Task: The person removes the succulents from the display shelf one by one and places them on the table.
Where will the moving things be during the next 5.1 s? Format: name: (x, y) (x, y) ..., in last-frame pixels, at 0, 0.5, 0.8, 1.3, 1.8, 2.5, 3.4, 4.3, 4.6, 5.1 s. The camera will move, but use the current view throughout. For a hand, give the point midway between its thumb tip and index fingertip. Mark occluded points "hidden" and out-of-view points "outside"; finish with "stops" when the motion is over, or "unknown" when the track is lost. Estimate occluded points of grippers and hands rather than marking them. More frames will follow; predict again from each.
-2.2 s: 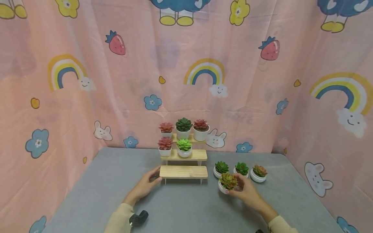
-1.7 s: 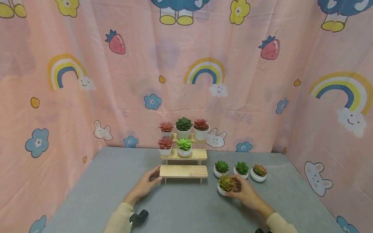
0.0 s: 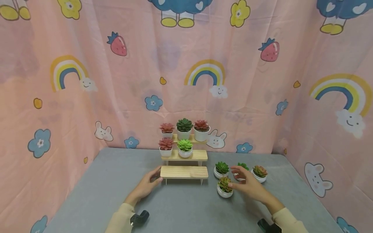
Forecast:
lime green succulent in round white pot: (185, 148) (185, 148) (185, 148) (185, 148) (185, 148) (185, 148) (188, 149) (202, 154) (208, 156) (217, 161)
right hand: (233, 173) (228, 164) (223, 161) (207, 153) (196, 148) (191, 147) (193, 147) (208, 152) (213, 154) (222, 159)

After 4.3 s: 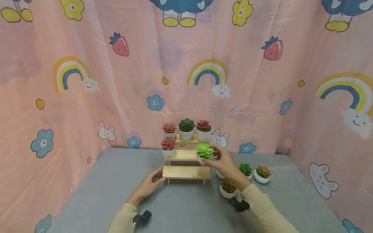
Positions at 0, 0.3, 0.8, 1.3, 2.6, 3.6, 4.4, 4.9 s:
lime green succulent in round white pot: (205, 154) (210, 156) (220, 161) (230, 166) (250, 178) (252, 187) stops
right hand: (210, 152) (215, 154) (225, 159) (235, 163) (255, 177) (257, 185) (258, 182) (251, 169)

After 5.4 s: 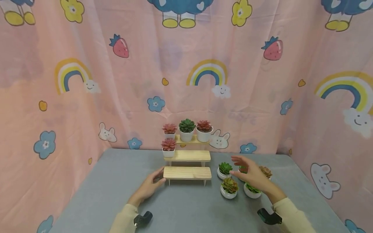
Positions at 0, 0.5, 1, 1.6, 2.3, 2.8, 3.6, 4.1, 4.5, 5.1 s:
red succulent in angular white pot: (168, 148) (168, 148) (168, 148) (168, 148) (168, 148) (168, 147) (168, 148) (168, 150) (171, 151) (187, 156)
right hand: (234, 162) (225, 159) (214, 156) (199, 151) (184, 147) (179, 146) (176, 148) (177, 149) (179, 150) (193, 154)

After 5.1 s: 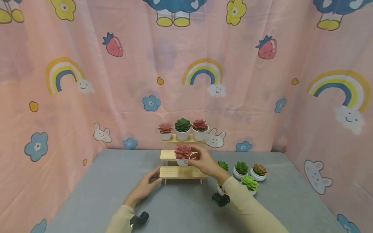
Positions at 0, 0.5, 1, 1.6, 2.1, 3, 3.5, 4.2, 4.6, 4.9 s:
red succulent in angular white pot: (183, 155) (198, 158) (213, 162) (232, 166) (248, 169) (267, 172) (270, 177) (271, 184) stops
right hand: (189, 153) (205, 157) (219, 160) (238, 164) (253, 166) (273, 170) (278, 176) (278, 182) stops

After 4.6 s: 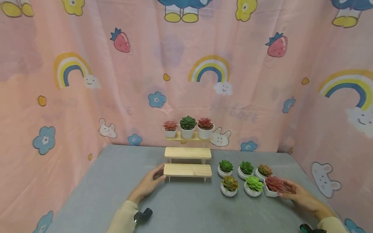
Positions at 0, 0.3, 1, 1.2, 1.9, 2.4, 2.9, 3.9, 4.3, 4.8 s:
right hand: (282, 184) (283, 184) (290, 174) (290, 169) (275, 157) (252, 148) (233, 143) (213, 125) stops

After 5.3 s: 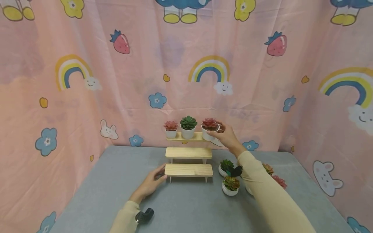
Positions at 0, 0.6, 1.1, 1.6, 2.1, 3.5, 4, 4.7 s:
dark red succulent in tall round white pot: (210, 129) (214, 131) (216, 135) (221, 139) (223, 145) (237, 174) (237, 190) (239, 205)
right hand: (216, 125) (219, 127) (223, 131) (228, 137) (229, 142) (243, 170) (243, 184) (245, 199)

